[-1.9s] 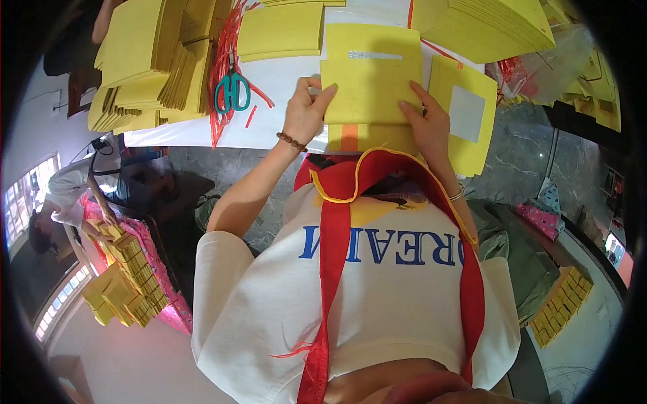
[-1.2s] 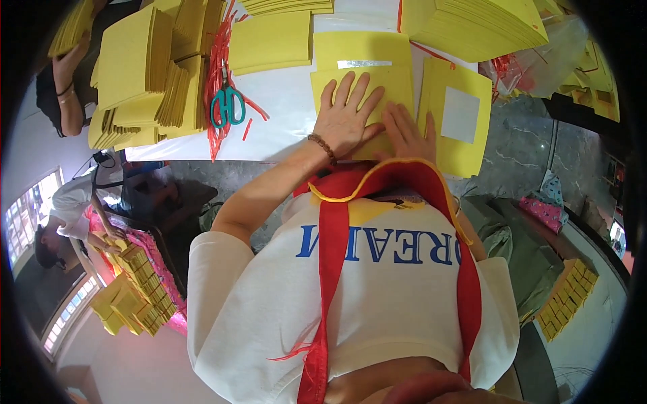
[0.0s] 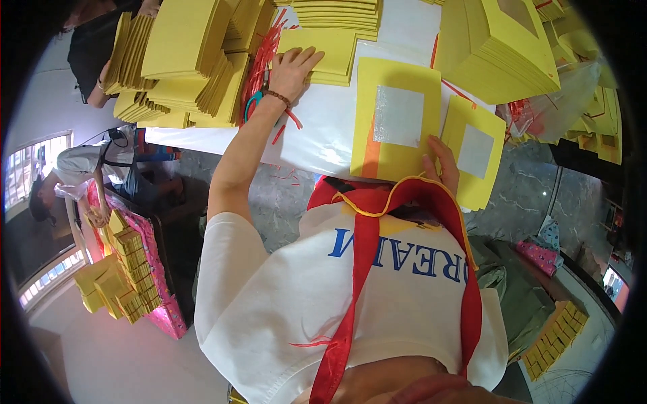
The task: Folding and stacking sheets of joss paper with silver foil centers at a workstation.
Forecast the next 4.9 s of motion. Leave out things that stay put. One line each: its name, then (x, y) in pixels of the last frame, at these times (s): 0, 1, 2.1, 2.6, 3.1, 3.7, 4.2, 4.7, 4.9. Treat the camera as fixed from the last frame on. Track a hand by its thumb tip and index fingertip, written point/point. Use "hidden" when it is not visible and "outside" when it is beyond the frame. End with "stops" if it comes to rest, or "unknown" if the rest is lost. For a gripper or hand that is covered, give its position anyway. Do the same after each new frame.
bunch of yellow joss paper sheets: (397, 118) (397, 118) (401, 118) (395, 115) (400, 114) (400, 114) (402, 116) (399, 106) (399, 105)
left hand: (305, 70)/(321, 53) (346, 110)/(339, 99) (360, 154)/(356, 150) (350, 149)/(349, 149) (357, 149)/(355, 152) (352, 135)/(370, 122) (361, 133)/(360, 129) (364, 110)/(359, 110) (363, 110)/(357, 101)
right hand: (425, 158)/(429, 140) (427, 147)/(435, 125) (407, 175)/(415, 155) (410, 170)/(419, 149) (415, 165)/(422, 144) (425, 163)/(424, 149) (422, 155)/(426, 141) (427, 131)/(434, 117) (426, 131)/(432, 119)

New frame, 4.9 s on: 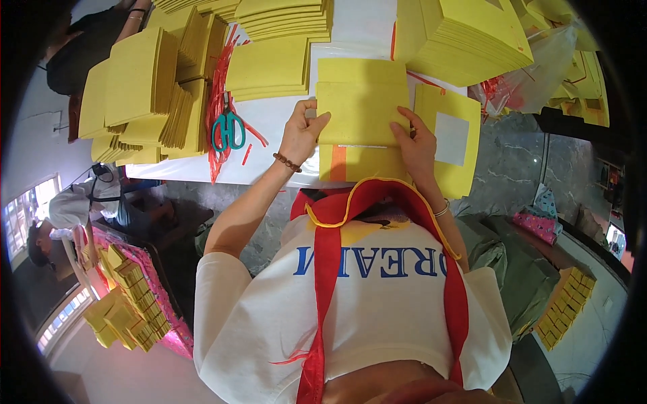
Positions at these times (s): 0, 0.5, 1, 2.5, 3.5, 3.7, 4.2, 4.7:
bunch of yellow joss paper sheets: (362, 105) (364, 103) (362, 102) (268, 63) (272, 63) (270, 63) (265, 64) (265, 64)
stack of unfolded silver-foil joss paper: (362, 163) (362, 163) (362, 163) (362, 163) (362, 163) (362, 163) (366, 117) (366, 114)
left hand: (326, 117)/(319, 108) (377, 127)/(375, 98) (376, 139)/(375, 102) (266, 71)/(274, 55) (272, 93)/(279, 63) (270, 93)/(277, 59) (319, 124)/(312, 103) (336, 139)/(328, 112)
right hand: (394, 128)/(399, 113) (393, 124)/(399, 109) (366, 149)/(374, 117) (402, 131)/(407, 108) unknown

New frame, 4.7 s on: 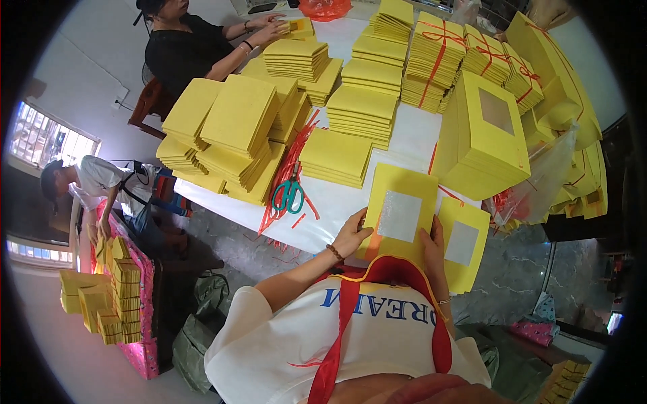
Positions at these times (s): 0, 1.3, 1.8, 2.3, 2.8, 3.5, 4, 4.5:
left hand: (373, 230)/(371, 207) (365, 226)/(359, 211) (364, 227)/(360, 214) (369, 232)/(369, 214) stops
right hand: (422, 231)/(431, 215) (426, 250)/(425, 241) (414, 246)/(416, 230) (422, 240)/(428, 225) stops

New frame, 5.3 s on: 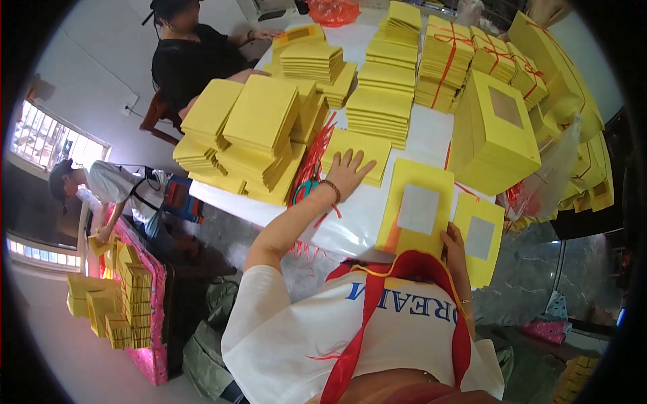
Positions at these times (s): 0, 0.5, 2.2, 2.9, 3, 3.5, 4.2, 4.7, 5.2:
stack of unfolded silver-foil joss paper: (418, 209) (417, 207) (417, 210) (420, 209) (420, 211) (419, 243) stops
left hand: (354, 177)/(375, 159) (401, 192)/(412, 179) (389, 220)/(387, 201) (392, 222)/(385, 202) (389, 220)/(383, 200) (389, 248)/(398, 233) (389, 222)/(389, 222) stops
right hand: (443, 232)/(444, 220) (498, 218)/(495, 210) (431, 225)/(444, 209) (435, 225)/(447, 211) (437, 227)/(451, 209) (422, 235)/(424, 222) (454, 220)/(438, 214) stops

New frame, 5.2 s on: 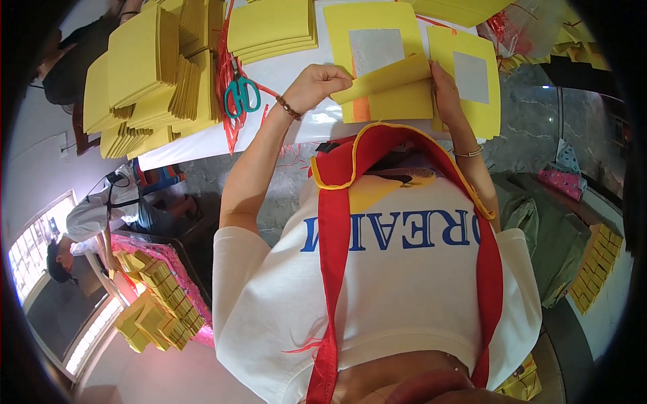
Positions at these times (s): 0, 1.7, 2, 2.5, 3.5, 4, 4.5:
bunch of yellow joss paper sheets: (378, 60) (375, 57) (373, 54) (372, 53) (376, 48) (274, 18) (276, 22)
left hand: (347, 83)/(351, 85) (343, 75)/(326, 49) (341, 71)/(319, 47) (392, 94)/(390, 55) (379, 81)/(388, 65) (261, 37)/(274, 17) (281, 47)/(283, 26)
right hand: (434, 61)/(413, 58) (408, 75)/(413, 56) (407, 72)/(413, 54) (405, 77)/(412, 58) (471, 64)/(455, 48) (439, 74)/(431, 65) (430, 80)/(425, 71)

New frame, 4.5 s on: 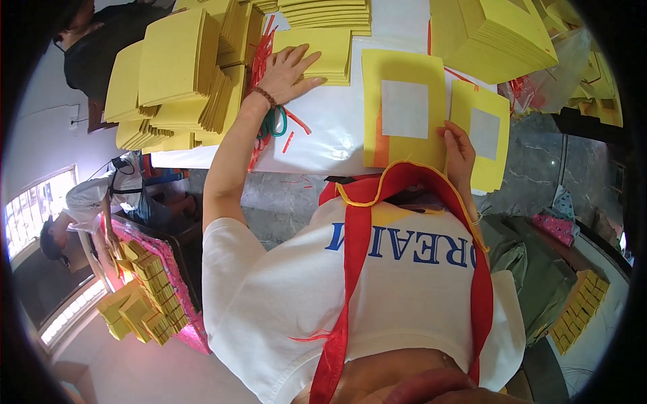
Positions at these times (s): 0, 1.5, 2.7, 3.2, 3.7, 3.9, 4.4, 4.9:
left hand: (313, 76)/(319, 54) (356, 118)/(351, 95) (361, 133)/(362, 132) (362, 130)/(359, 135) (361, 131)/(359, 136) (366, 143)/(372, 123) (356, 146)/(375, 135) (369, 118)/(364, 118)
right hand: (447, 134)/(443, 123) (433, 131)/(445, 111) (429, 151)/(427, 130) (427, 153)/(427, 130) (426, 150)/(428, 125) (427, 141)/(427, 127) (434, 166)/(438, 146) (426, 136)/(428, 122)

